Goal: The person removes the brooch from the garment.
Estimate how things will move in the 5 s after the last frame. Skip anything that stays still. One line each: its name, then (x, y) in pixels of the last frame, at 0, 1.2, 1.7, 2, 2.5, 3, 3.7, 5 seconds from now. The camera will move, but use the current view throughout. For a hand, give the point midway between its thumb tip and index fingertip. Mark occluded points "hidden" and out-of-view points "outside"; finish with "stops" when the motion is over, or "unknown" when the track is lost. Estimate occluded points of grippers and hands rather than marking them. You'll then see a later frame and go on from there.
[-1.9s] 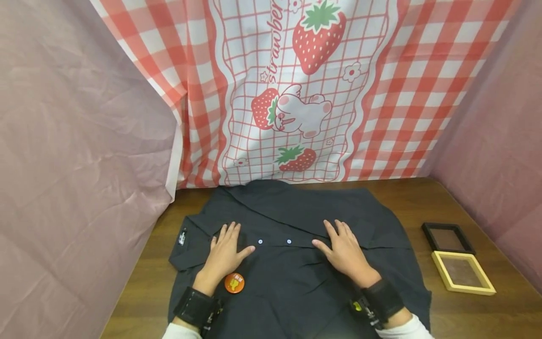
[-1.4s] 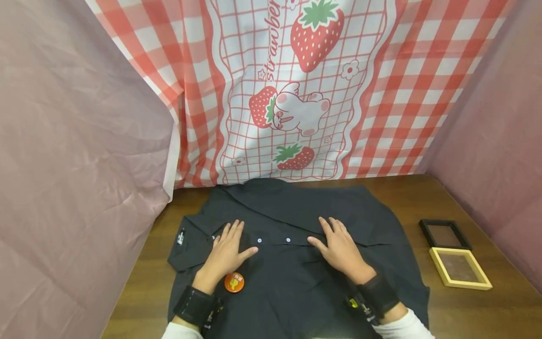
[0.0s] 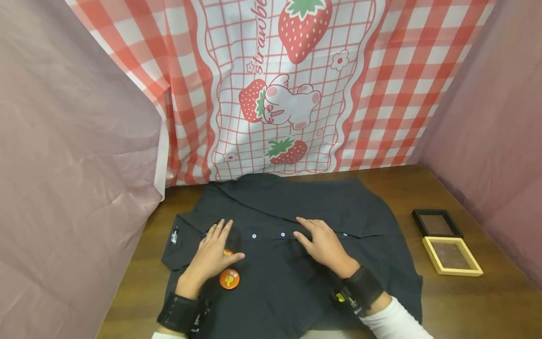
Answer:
left hand: (243, 237) (242, 248) (243, 251) (244, 252) (244, 254) (243, 257) (238, 260) (236, 267)
right hand: (300, 226) (286, 230) (282, 233) (278, 235) (272, 240) (269, 248) (260, 253) (249, 264)

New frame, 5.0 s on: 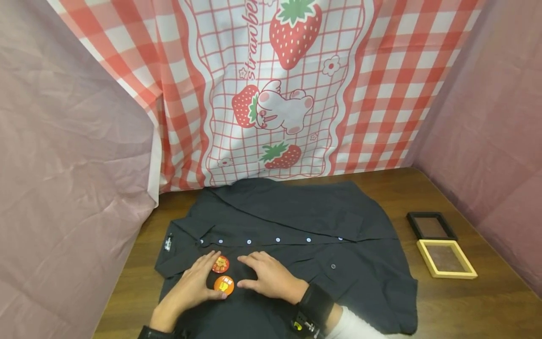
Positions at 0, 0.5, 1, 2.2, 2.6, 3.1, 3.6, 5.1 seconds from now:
left hand: (230, 272) (230, 277) (229, 279) (228, 280) (229, 281) stops
right hand: (244, 270) (241, 273) (238, 275) (231, 283) stops

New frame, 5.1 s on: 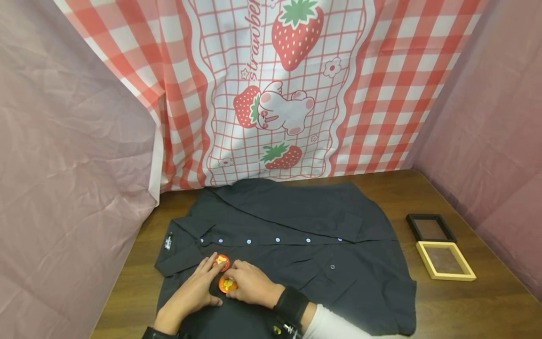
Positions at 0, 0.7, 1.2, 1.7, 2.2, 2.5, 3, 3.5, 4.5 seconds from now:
round orange brooch with yellow figure: (228, 283) (229, 282) (231, 278) (233, 274) (234, 272) (234, 270) (235, 266) (236, 265) (232, 260)
left hand: (229, 284) (230, 283) (230, 277) (231, 275) (232, 273) (234, 271) (236, 266) (237, 263) (235, 258)
right hand: (231, 286) (232, 284) (234, 280) (236, 276) (236, 275) (238, 273) (238, 269) (239, 268) (238, 264)

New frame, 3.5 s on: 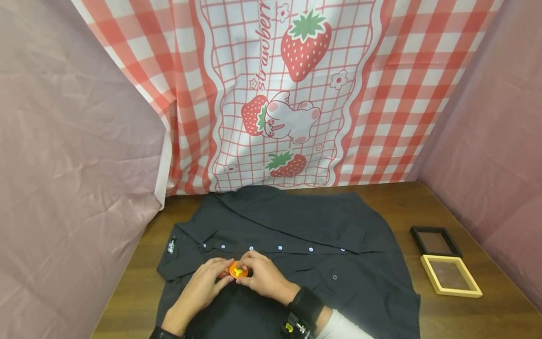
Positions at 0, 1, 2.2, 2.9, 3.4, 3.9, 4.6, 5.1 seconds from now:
round orange brooch with yellow figure: (238, 270) (235, 266) (235, 263) (236, 261) stops
left hand: (240, 268) (238, 263) (238, 262) (238, 261) (237, 257) stops
right hand: (241, 274) (240, 269) (241, 266) (242, 263) (243, 259) stops

